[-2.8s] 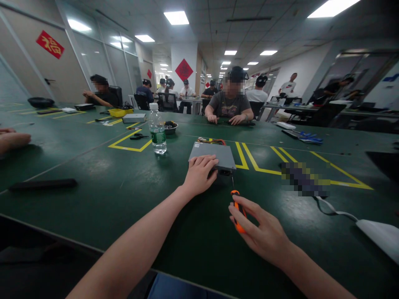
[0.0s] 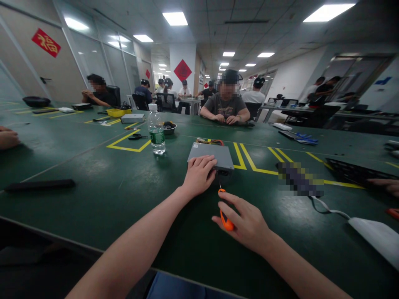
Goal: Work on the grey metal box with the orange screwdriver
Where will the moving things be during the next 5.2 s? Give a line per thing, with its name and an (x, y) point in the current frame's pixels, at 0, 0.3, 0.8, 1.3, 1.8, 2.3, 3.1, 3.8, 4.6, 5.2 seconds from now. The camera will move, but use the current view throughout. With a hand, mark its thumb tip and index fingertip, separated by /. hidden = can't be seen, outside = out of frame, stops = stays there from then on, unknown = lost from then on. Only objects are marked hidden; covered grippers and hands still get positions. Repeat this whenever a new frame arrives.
orange and black screwdriver: (224, 206) (225, 205) (221, 206) (224, 206) (235, 200) (237, 192) (237, 189) (252, 185) (248, 179) (263, 175)
grey metal power supply box: (211, 159) (211, 159) (212, 158) (212, 159) (215, 157) (217, 155) (216, 155) (216, 156) (212, 164) (227, 164)
left hand: (214, 171)/(218, 163) (215, 171)/(218, 163) (213, 168)/(218, 161) (208, 166)/(205, 156) (211, 167)/(207, 158) (213, 163)/(210, 154) (220, 165)/(221, 161) (219, 166)/(221, 161) (196, 161)/(191, 155) (209, 164)/(213, 158)
right hand: (219, 217)/(218, 207) (221, 226)/(218, 207) (218, 229)/(216, 208) (215, 223)/(223, 213) (231, 201)/(233, 203) (235, 195)/(235, 194) (233, 195)/(233, 190) (242, 188)/(243, 181) (240, 182)/(240, 175) (253, 175)/(256, 170)

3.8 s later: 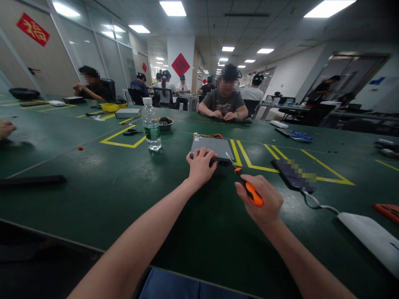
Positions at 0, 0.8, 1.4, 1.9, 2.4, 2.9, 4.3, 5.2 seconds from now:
orange and black screwdriver: (246, 181) (243, 175) (257, 171) (250, 172) (250, 194) (237, 205) (230, 202) (222, 206)
grey metal power supply box: (211, 152) (207, 160) (223, 161) (218, 160) (212, 156) stops
left hand: (215, 162)/(216, 157) (191, 157)/(187, 151) (205, 160)/(208, 154) (205, 164)/(201, 153) (206, 170)/(210, 156) (208, 171)/(210, 157) (215, 170)/(210, 159) (215, 172)/(216, 160)
right hand: (236, 183)/(238, 177) (234, 178)/(235, 171) (248, 171)/(250, 167) (242, 175)/(244, 168) (242, 197)/(241, 185) (229, 204)/(225, 198) (227, 202)/(223, 203) (219, 230)/(214, 212)

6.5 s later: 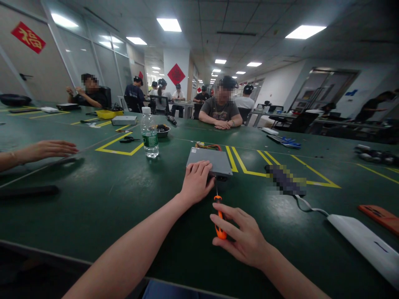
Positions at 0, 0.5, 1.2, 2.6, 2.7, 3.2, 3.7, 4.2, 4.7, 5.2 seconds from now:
orange and black screwdriver: (219, 212) (217, 213) (218, 213) (223, 211) (229, 212) (228, 212) (230, 211) (222, 211) (222, 211) (228, 212)
right hand: (217, 239)/(212, 218) (217, 237)/(210, 217) (213, 235)/(209, 220) (221, 220)/(218, 210) (222, 215)/(224, 209) (226, 216)/(224, 210) (226, 226)/(222, 208) (222, 235)/(215, 216) (221, 238)/(216, 216) (223, 230)/(220, 213)

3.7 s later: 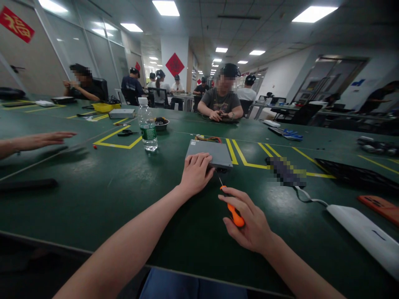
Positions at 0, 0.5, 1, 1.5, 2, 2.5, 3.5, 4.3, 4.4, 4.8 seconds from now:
orange and black screwdriver: (229, 202) (222, 202) (222, 202) (227, 203) (236, 208) (243, 205) (235, 205) stops
right hand: (226, 217)/(222, 199) (221, 226)/(215, 207) (221, 228)/(216, 207) (222, 220)/(220, 204) (231, 210)/(226, 208) (239, 207)/(234, 204) (232, 224)/(230, 207) (228, 224)/(232, 215) (228, 223)/(232, 214) (228, 223)/(229, 213)

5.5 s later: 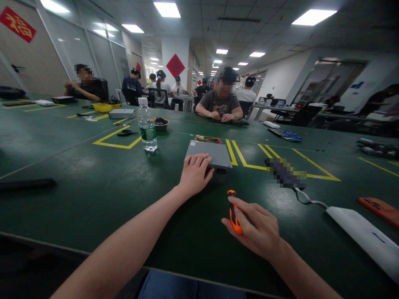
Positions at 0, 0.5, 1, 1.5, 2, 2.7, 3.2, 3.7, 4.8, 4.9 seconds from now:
orange and black screwdriver: (234, 207) (237, 208) (229, 208) (229, 205) (222, 208) (225, 209) (223, 209) (227, 201) (221, 208) (219, 209)
right hand: (226, 217)/(231, 215) (229, 211)/(229, 209) (227, 212)/(225, 210) (224, 208)/(222, 207) (214, 213)/(215, 210) (215, 212)/(216, 214) (216, 211)/(215, 210) (225, 204)/(222, 199) (221, 232)/(215, 214) (218, 234)/(211, 215)

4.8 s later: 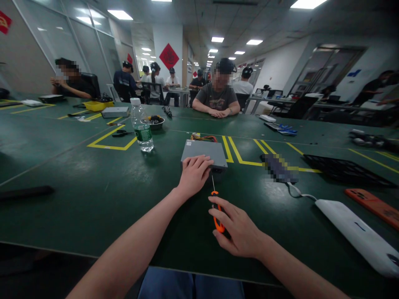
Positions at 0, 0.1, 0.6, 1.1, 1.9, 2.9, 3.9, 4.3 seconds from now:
right hand: (216, 229)/(211, 212) (214, 231)/(207, 213) (212, 232)/(206, 212) (210, 232)/(203, 211) (207, 230)/(201, 216) (211, 230)/(203, 214) stops

